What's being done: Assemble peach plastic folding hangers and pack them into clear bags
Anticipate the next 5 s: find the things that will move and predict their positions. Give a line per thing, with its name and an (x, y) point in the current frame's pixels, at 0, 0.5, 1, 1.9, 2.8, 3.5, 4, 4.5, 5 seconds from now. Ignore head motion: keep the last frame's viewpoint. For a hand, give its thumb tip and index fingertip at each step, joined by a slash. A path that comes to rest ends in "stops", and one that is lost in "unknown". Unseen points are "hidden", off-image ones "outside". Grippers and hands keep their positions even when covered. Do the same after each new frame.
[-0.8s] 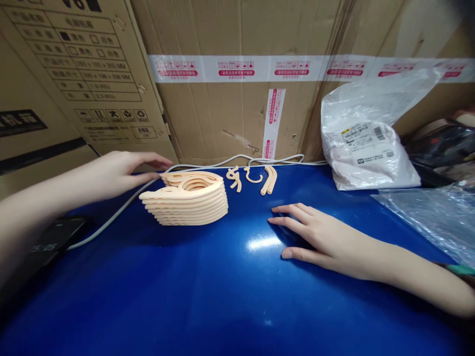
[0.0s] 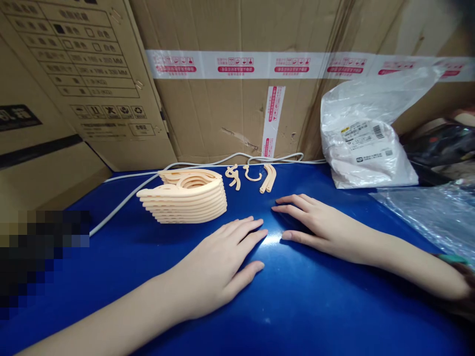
peach plastic hanger hook: (248, 175) (248, 175) (248, 175) (248, 175) (242, 166) (250, 185) (258, 178) (249, 183) (268, 192)
peach curved hanger arm: (267, 178) (267, 177) (267, 182) (259, 234) (268, 259) (261, 265) (262, 266) (259, 267) (252, 268)
peach curved hanger arm: (272, 177) (272, 175) (272, 180) (266, 232) (277, 257) (273, 258) stops
pair of small peach hanger clips: (233, 176) (233, 176) (233, 176) (233, 176) (234, 176) (251, 175) (263, 190) (256, 195) (254, 195)
left hand: (264, 265)/(270, 233) (260, 267)/(270, 235) (260, 267)/(269, 235) (262, 275)/(272, 240) (266, 285)/(278, 274) (263, 280)/(278, 274) (263, 280)/(278, 274) (263, 280)/(278, 274) (266, 275)/(274, 269)
right hand: (283, 238)/(271, 211) (271, 210)/(264, 190) (270, 201)/(263, 188) (266, 179)/(260, 177) (246, 169)/(246, 171) (255, 180)/(248, 180) (262, 177)/(260, 188) (255, 182)/(250, 189) (269, 196)/(263, 205)

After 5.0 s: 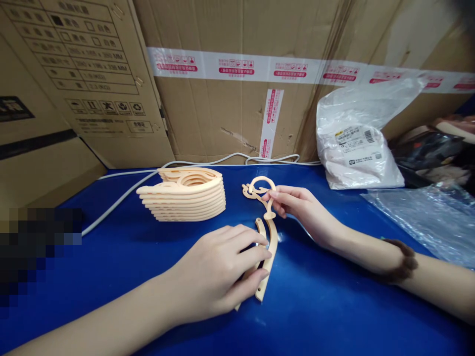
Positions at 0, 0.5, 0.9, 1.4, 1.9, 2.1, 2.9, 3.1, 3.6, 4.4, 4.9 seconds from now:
peach plastic hanger hook: (270, 190) (272, 194) (274, 192) (278, 193) (275, 194) (275, 195) (277, 194) (275, 196) (274, 198) (269, 203) (270, 204)
peach curved hanger arm: (255, 260) (240, 263) (231, 262) (235, 262) (238, 265) (235, 259) (229, 252) stops
peach curved hanger arm: (271, 253) (289, 267) stops
left hand: (267, 268)/(274, 263) (258, 252)/(263, 250) (243, 246)/(249, 231) (245, 254)/(255, 252) (247, 263)/(268, 240) (239, 253)/(255, 235) (242, 237)/(235, 248) (241, 235)/(235, 248) (244, 236)/(238, 248) (250, 243)/(246, 250) (252, 245)/(244, 253)
right hand: (269, 194)/(263, 202) (269, 201)/(262, 207) (269, 198)/(263, 203) (272, 199)/(269, 207) (270, 202)/(265, 209) (268, 202)/(262, 210) (270, 202)/(265, 191) (269, 206)/(263, 181) (269, 207)/(261, 185) (268, 214)/(256, 189) (267, 214)/(255, 190)

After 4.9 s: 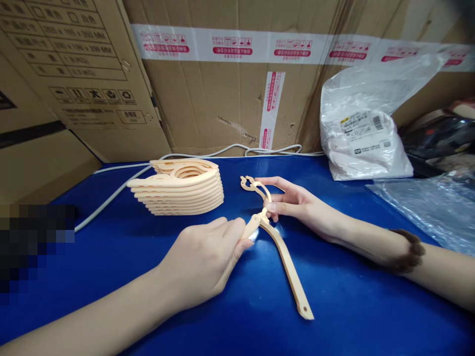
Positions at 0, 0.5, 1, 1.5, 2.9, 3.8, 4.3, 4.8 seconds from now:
peach plastic hanger hook: (268, 196) (268, 196) (269, 197) (269, 201) (269, 205) (266, 206) (271, 204) (271, 209)
peach curved hanger arm: (226, 245) (220, 244) (216, 243) (219, 241) (215, 244) (215, 247) (224, 247) (230, 248)
left hand: (248, 240)/(240, 248) (250, 241)/(238, 250) (246, 238)/(234, 247) (251, 244)/(233, 254) (244, 242)/(245, 241) (248, 247)/(250, 245) (257, 247)/(252, 249) (258, 252)/(251, 258)
right hand: (265, 207)/(252, 182) (264, 207)/(253, 183) (263, 209)/(254, 184) (265, 208)/(252, 187) (261, 219)/(251, 193) (262, 217)/(246, 192) (267, 213)/(249, 188) (266, 215)/(248, 195)

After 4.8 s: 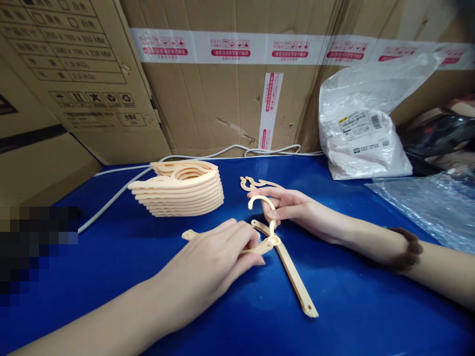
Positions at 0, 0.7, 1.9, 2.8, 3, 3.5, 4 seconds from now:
peach plastic hanger hook: (271, 209) (270, 217) (269, 198) (271, 195) stops
peach curved hanger arm: (230, 248) (234, 255) (220, 242) (219, 236) (217, 233) (219, 231) (218, 228)
left hand: (258, 252)/(251, 258) (263, 266)/(247, 272) (249, 240)/(235, 245) (246, 233)/(243, 228) (246, 232)/(243, 227) (245, 235)/(245, 236) (246, 231)/(247, 233)
right hand: (266, 215)/(248, 195) (269, 227)/(249, 211) (265, 202)/(251, 186) (264, 204)/(255, 180) (265, 205)/(256, 179) (263, 207)/(261, 199) (264, 204)/(256, 183)

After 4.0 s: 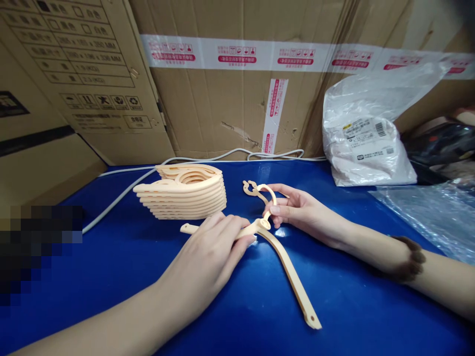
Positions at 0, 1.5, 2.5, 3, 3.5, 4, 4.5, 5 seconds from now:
peach plastic hanger hook: (272, 199) (271, 201) (273, 203) (274, 206) (274, 208) (268, 203) (264, 206) (260, 206)
peach curved hanger arm: (222, 234) (224, 241) (223, 243) (223, 242) (222, 243) (207, 251) (216, 256) (218, 263)
peach curved hanger arm: (289, 271) (289, 271) (289, 271) (289, 271) (289, 271) (289, 271) (290, 270) (297, 239)
left hand: (250, 238)/(251, 240) (251, 245)/(258, 242) (251, 245)/(251, 241) (253, 247)/(256, 235) (251, 249)/(256, 236) (243, 244)/(252, 233) (260, 242)/(255, 246) (256, 238)/(253, 240)
right hand: (268, 211)/(260, 189) (269, 213)/(258, 190) (267, 213)/(258, 189) (268, 215)/(257, 192) (268, 220)/(257, 198) (268, 229)/(264, 185) (274, 238)/(284, 237) (284, 232)/(280, 237)

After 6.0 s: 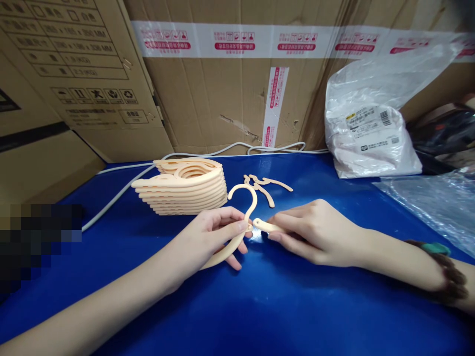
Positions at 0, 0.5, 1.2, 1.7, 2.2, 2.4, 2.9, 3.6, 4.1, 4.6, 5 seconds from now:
peach plastic hanger hook: (253, 198) (255, 200) (258, 201) (259, 203) (259, 201) (262, 201) (262, 203) (263, 204) (268, 209) stops
peach curved hanger arm: (213, 260) (212, 261) (214, 264) (213, 265) (214, 263) (214, 263) (215, 263) (215, 264) (212, 256) (209, 246) (208, 245)
peach curved hanger arm: (301, 233) (298, 235) (296, 231) (295, 234) (298, 236) (298, 238) (299, 238) (297, 238) (294, 236) (285, 227) (283, 225)
left hand: (260, 222)/(253, 233) (257, 223)/(257, 230) (257, 231)/(260, 234) (257, 233)/(257, 238) (260, 230)/(260, 238) (259, 232)/(262, 237) (261, 232)/(265, 237) (261, 232)/(263, 240) (260, 241)/(261, 252) (262, 247)/(262, 241) (262, 247)/(258, 237)
right hand: (273, 237)/(284, 244) (272, 241)/(270, 240) (271, 239)/(279, 240) (274, 246)/(276, 247) (275, 247)/(280, 250) (278, 248)/(267, 239) (278, 250)/(267, 238) (276, 250)/(264, 238) (279, 250)/(276, 244) (273, 244)/(281, 228) (270, 242)/(273, 214)

